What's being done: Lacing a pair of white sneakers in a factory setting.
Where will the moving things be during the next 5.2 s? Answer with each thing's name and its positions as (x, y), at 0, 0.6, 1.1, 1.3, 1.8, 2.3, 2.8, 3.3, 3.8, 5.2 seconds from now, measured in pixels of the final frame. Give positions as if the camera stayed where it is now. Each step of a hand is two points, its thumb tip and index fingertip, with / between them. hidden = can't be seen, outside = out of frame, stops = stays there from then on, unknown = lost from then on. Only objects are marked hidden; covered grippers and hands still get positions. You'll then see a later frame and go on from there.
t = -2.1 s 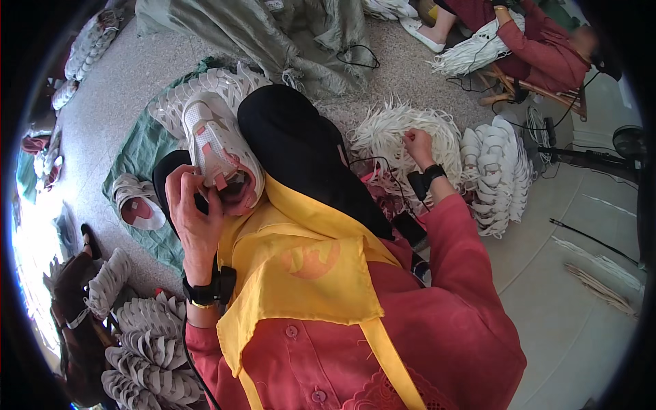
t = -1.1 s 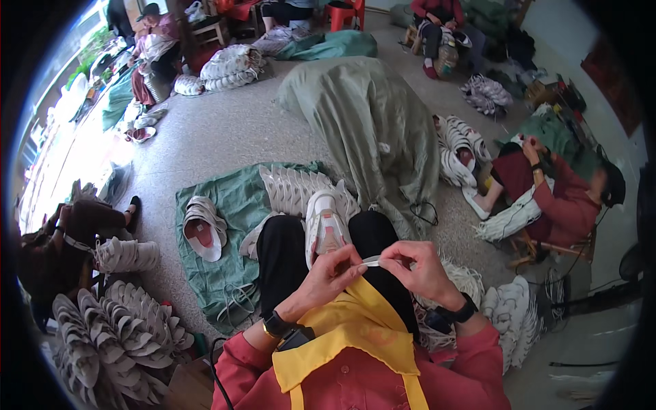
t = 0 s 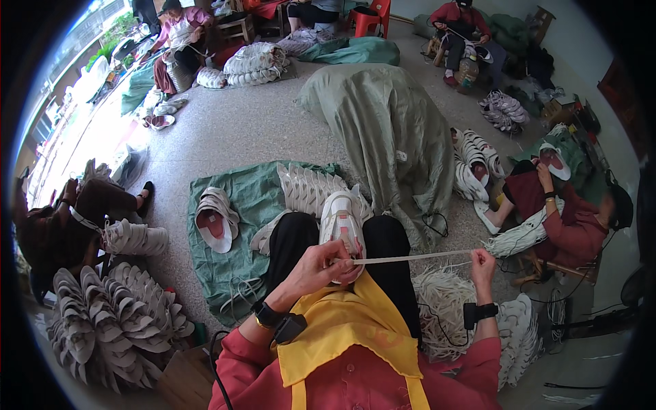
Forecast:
white shoelace: (412, 257) (394, 263) (365, 265) (365, 255) (348, 257) (352, 249) (356, 254) (352, 258) (357, 227) (349, 221)
left hand: (350, 264)/(344, 267) (358, 264)/(351, 266) (366, 269)/(361, 265) (355, 256)/(348, 252) (332, 240)/(326, 237) (331, 243)/(325, 238) (329, 244)/(325, 241) (330, 249)/(324, 247) (339, 224)/(329, 218) (339, 225)/(327, 224)
right hand: (473, 251)/(472, 255) (457, 249)/(460, 246) (372, 266)/(367, 260) (373, 258)/(373, 258) (360, 259)/(360, 254) (364, 253)/(365, 248) (361, 255)/(359, 249) (360, 258)/(360, 253) (364, 229)/(366, 230) (355, 219)/(356, 218)

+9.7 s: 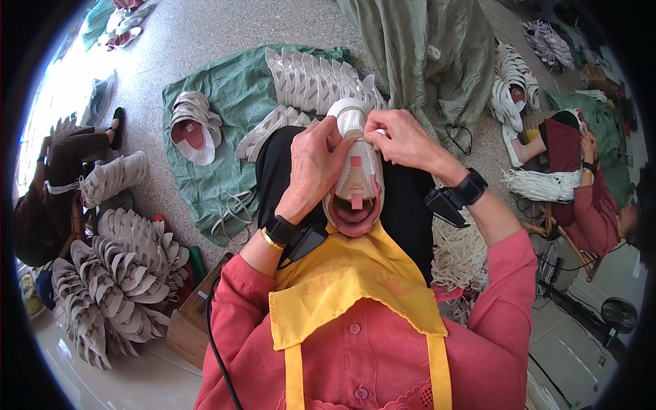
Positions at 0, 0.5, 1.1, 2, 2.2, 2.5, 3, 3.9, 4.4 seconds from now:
white shoelace: (367, 135) (364, 136) (361, 138) (361, 137) (357, 137) (366, 135) (363, 137) (356, 143) (353, 137)
right hand: (369, 134)/(374, 137) (368, 133)/(372, 131) (371, 135)/(372, 129) (370, 132)/(374, 130) (366, 133)/(367, 127) (365, 135)/(372, 133) (363, 135)/(368, 131) (368, 143)/(370, 135) (360, 141)/(360, 134)

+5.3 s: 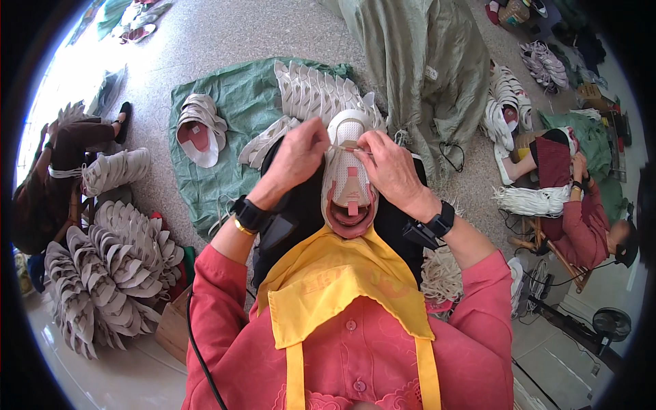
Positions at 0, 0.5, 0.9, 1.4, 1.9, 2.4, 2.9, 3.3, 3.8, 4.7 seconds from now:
white shoelace: (346, 148) (323, 148) (324, 147) (341, 151) (339, 148) (348, 146) stops
left hand: (324, 142)/(323, 140) (245, 163)/(240, 159) (278, 151)/(276, 147) (273, 173)/(268, 170) (208, 157)/(207, 154) (147, 174)/(147, 176) (147, 173)/(146, 177) (141, 168)/(139, 171) (123, 179)/(123, 182) (131, 197)/(131, 199)
right hand: (359, 153)/(366, 144) (377, 157)/(374, 148) (377, 153)/(378, 150) (403, 158)/(405, 154) (440, 164)/(438, 159) (490, 198)/(486, 193) (499, 215)/(498, 209) (507, 215)/(504, 207) (514, 214)/(511, 207) (523, 226)/(520, 224)

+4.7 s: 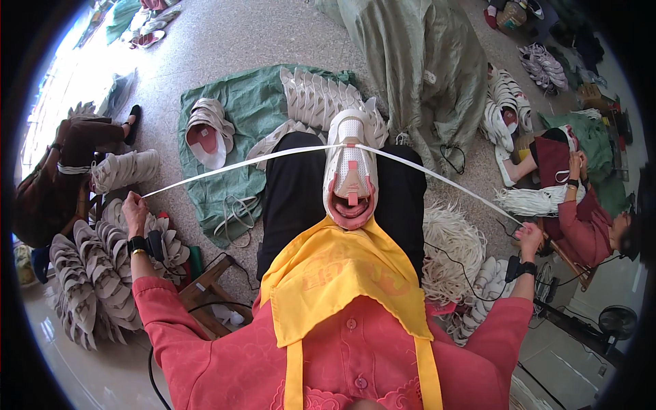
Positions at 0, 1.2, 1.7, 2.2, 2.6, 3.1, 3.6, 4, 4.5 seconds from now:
left hand: (140, 196)/(140, 198) (302, 191)/(295, 191) (324, 154)/(320, 151) (328, 152)/(322, 147) (330, 144)/(325, 144) (332, 144)/(325, 146) (338, 146)/(332, 146) stops
right hand: (524, 225)/(522, 223) (393, 177)/(388, 172) (376, 147)/(373, 132) (371, 147)/(368, 138) (369, 148)/(367, 142) stops

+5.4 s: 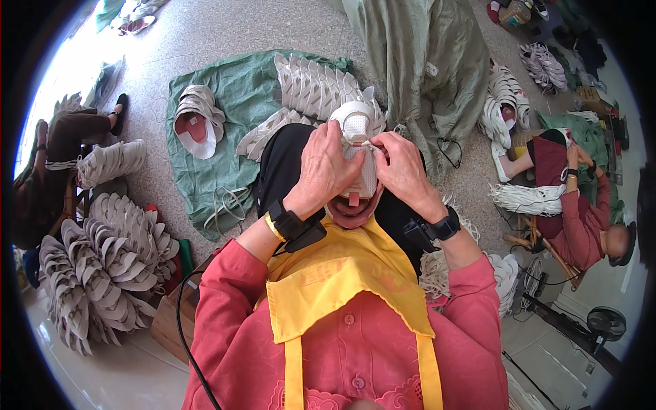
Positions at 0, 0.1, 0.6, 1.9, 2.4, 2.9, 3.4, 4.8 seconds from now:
white shoelace: (359, 146) (359, 145) (361, 146) (346, 147) (344, 146) (346, 145) (384, 159) (381, 108)
left hand: (361, 149)/(339, 135) (360, 149)/(339, 135) (360, 150)/(337, 139) (338, 155)/(336, 140) (334, 156)/(337, 141) (337, 148)/(334, 138) (346, 150)/(342, 137) (376, 116)/(373, 123)
right hand: (379, 151)/(377, 142) (379, 151)/(377, 143) (373, 151)/(374, 147) (355, 167)/(355, 160) (345, 148)/(349, 145) (354, 149)/(359, 146) (419, 169)/(425, 175) (392, 105)/(385, 99)

